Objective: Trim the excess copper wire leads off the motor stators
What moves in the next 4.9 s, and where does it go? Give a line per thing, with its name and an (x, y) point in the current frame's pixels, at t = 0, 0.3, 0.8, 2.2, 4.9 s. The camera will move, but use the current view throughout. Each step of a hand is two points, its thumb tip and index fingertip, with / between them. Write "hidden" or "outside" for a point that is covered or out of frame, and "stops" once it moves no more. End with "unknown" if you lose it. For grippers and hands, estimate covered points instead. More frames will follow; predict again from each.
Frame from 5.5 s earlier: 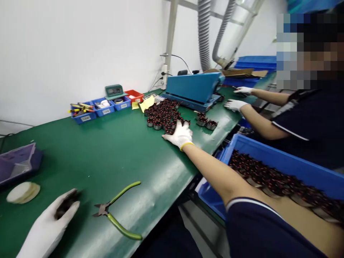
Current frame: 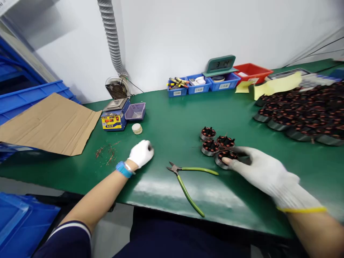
copper-wound motor stator: (210, 148) (210, 148) (205, 145) (167, 157) (170, 163)
copper-wound motor stator: (226, 158) (221, 155) (218, 151) (195, 140) (195, 140)
copper-wound motor stator: (225, 143) (225, 143) (216, 141) (188, 132) (188, 132)
copper-wound motor stator: (208, 134) (208, 134) (207, 133) (180, 126) (180, 126)
left hand: (150, 148)/(150, 149) (198, 162)/(194, 141) (139, 160)/(129, 147) (173, 164)/(168, 140) (177, 166)/(177, 165)
right hand: (222, 157)/(234, 147) (209, 161)/(215, 135) (206, 154)/(206, 135) (178, 156)/(184, 162) unknown

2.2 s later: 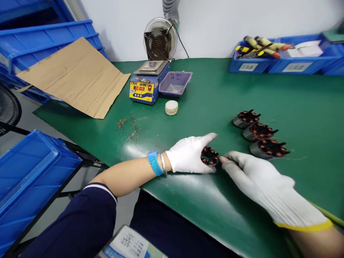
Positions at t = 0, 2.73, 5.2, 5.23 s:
copper-wound motor stator: (210, 156) (212, 167) (216, 171) (216, 171)
left hand: (214, 168)/(216, 134) (219, 172)/(218, 171) (223, 185)/(229, 156) (224, 187)/(230, 151)

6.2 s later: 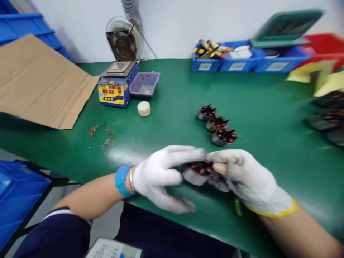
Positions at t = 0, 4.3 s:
left hand: (196, 199)/(181, 177) (174, 132)/(171, 128)
right hand: (212, 167)/(216, 178) (238, 150)/(252, 136)

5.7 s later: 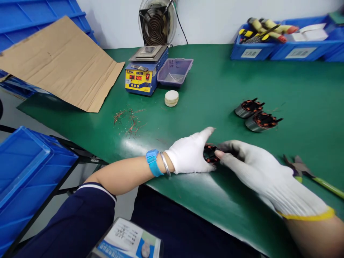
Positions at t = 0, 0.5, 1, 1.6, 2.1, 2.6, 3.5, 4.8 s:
copper-wound motor stator: (211, 153) (212, 156) (214, 158) (211, 156) (213, 159) (216, 160) (219, 161) (215, 160)
left hand: (216, 166)/(213, 129) (212, 169)/(216, 122) (213, 170)/(221, 123) (216, 168)/(220, 123) (223, 173)/(228, 143) (227, 175)/(226, 141) (231, 174)/(228, 142) (220, 169)/(228, 137)

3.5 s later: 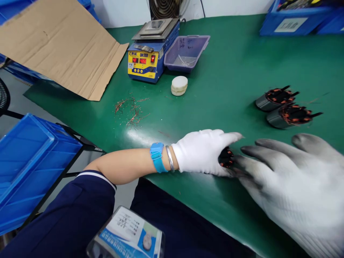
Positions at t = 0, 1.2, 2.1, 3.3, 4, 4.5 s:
copper-wound motor stator: (226, 158) (222, 156) (224, 160) (226, 164) (234, 155) (258, 174)
left hand: (239, 174)/(239, 137) (226, 167)/(241, 131) (225, 167)/(230, 160) (228, 167)/(229, 165) (243, 128)/(231, 117) (257, 190)/(222, 172)
right hand: (243, 167)/(237, 165) (233, 167)/(231, 155) (245, 161)/(238, 170) (242, 168)/(239, 170) (253, 161)/(243, 170) unknown

